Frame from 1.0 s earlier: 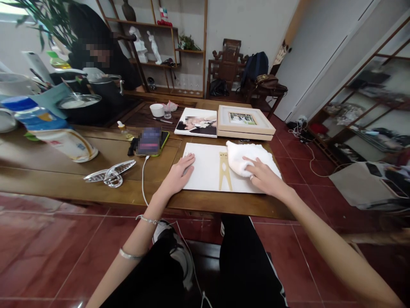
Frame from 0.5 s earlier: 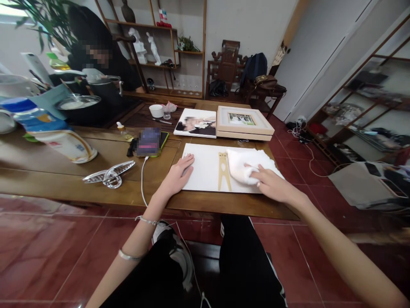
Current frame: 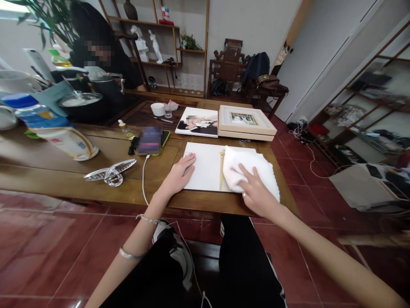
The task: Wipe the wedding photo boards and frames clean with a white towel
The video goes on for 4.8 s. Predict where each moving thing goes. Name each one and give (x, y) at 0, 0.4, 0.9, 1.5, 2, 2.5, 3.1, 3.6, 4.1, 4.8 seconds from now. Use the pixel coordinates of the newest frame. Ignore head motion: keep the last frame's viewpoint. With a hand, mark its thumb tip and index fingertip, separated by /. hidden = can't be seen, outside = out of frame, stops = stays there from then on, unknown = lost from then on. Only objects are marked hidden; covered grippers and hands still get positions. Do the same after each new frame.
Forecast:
white towel: (249, 171) (236, 159) (235, 185) (222, 153) (221, 164) (210, 169) (217, 145) (232, 145) (260, 190) (253, 168)
left hand: (196, 166)/(199, 158) (196, 166)/(199, 158) (196, 166)/(199, 158) (196, 166)/(199, 158) (196, 166)/(200, 158) (188, 160)/(195, 149) (197, 166)/(199, 159) stops
right hand: (248, 193)/(233, 190) (232, 174)/(219, 169) (239, 213)/(223, 211) (214, 170)/(204, 165) (220, 183)/(207, 179) (199, 191)/(190, 186) (207, 154)/(199, 154) (227, 154)/(222, 154) (272, 218)/(260, 221) (254, 187)/(242, 186)

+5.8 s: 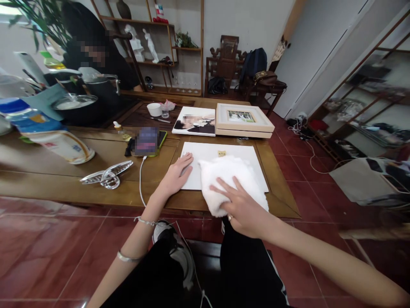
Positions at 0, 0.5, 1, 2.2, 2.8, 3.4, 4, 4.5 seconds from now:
white towel: (232, 183) (228, 146) (221, 172) (206, 145) (247, 149) (253, 157) (259, 186) (240, 153)
right hand: (236, 211)/(217, 210) (221, 159)/(211, 155) (224, 193)/(210, 190) (196, 153)/(191, 155) (249, 161)/(236, 160) (256, 173)/(242, 170) (270, 214)/(257, 218) (229, 162)/(219, 157)

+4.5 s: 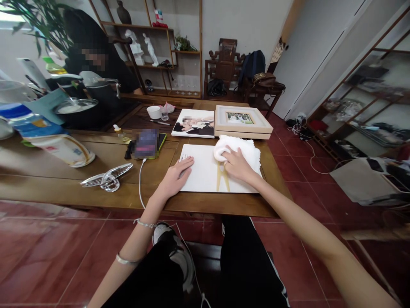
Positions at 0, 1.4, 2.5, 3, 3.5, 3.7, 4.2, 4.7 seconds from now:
white towel: (238, 154) (221, 180) (252, 167) (253, 155) (224, 171) (244, 172) (263, 165) (236, 167)
dark wedding photo board with white back: (221, 169) (221, 169) (221, 169) (221, 169) (221, 169) (222, 169) (221, 165) (203, 169)
left hand: (193, 169)/(197, 162) (191, 167)/(191, 154) (191, 169)/(195, 163) (191, 169)/(195, 163) (185, 166)/(193, 161) (184, 167)/(187, 157) (178, 157)/(179, 147) (147, 144)/(160, 121)
right hand: (228, 163)/(218, 159) (215, 204)/(203, 199) (250, 185)/(239, 181) (248, 169)/(237, 164) (231, 194)/(215, 195) (257, 195)/(245, 199) (264, 186)/(252, 186) (221, 202)/(222, 204)

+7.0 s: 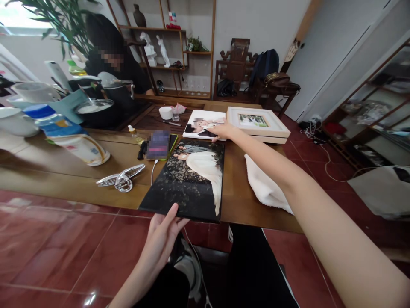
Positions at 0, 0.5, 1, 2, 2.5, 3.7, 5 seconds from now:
dark wedding photo board with white back: (190, 175) (194, 167) (199, 152) (198, 140) (200, 137) (204, 136) (208, 136)
white wedding portrait board: (205, 124) (203, 119) (202, 113) (203, 125) (205, 123) (207, 122) (211, 121)
left hand: (180, 203)/(175, 193) (189, 197)/(179, 189) (199, 174)/(188, 177) (205, 141)/(202, 140) (205, 138)/(204, 136) (208, 138)/(208, 136) (209, 148)/(210, 144)
right hand: (214, 141)/(209, 132) (214, 128)/(207, 120) (215, 114)/(209, 112) (211, 138)/(208, 130) (212, 137)/(207, 130) (228, 127)/(230, 122) (284, 113)/(291, 111)

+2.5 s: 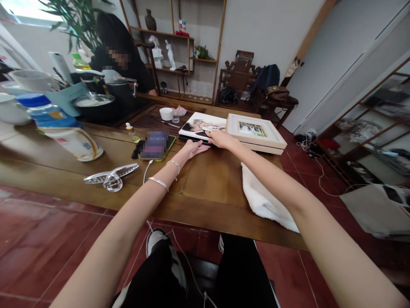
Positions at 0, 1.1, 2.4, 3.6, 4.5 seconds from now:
white towel: (265, 197) (265, 197) (265, 197) (273, 192) (271, 188)
light wooden frame with garden wedding photo: (254, 129) (254, 129) (256, 123) (182, 191) (231, 186)
left hand: (203, 142)/(202, 140) (206, 142)/(206, 140) (206, 152)/(208, 149) (146, 201)/(149, 194) (207, 182)/(203, 177)
right hand: (210, 142)/(206, 134) (227, 133)/(229, 128) (282, 124)/(289, 123) (255, 215)/(261, 209) (266, 205)/(259, 207)

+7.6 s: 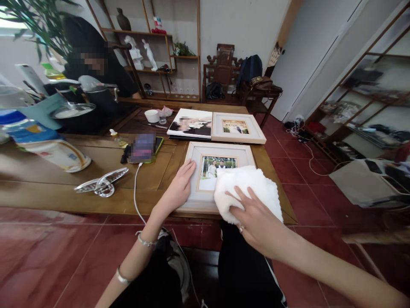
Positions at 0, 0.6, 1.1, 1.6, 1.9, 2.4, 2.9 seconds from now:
white towel: (246, 193) (245, 168) (244, 164) (243, 185) (235, 181) (229, 174) (233, 170)
right hand: (244, 220)/(226, 210) (237, 187)/(225, 180) (233, 178)/(226, 170) (235, 210)/(221, 206) (227, 202)/(214, 195) (222, 193)/(209, 189) (219, 181)/(210, 174)

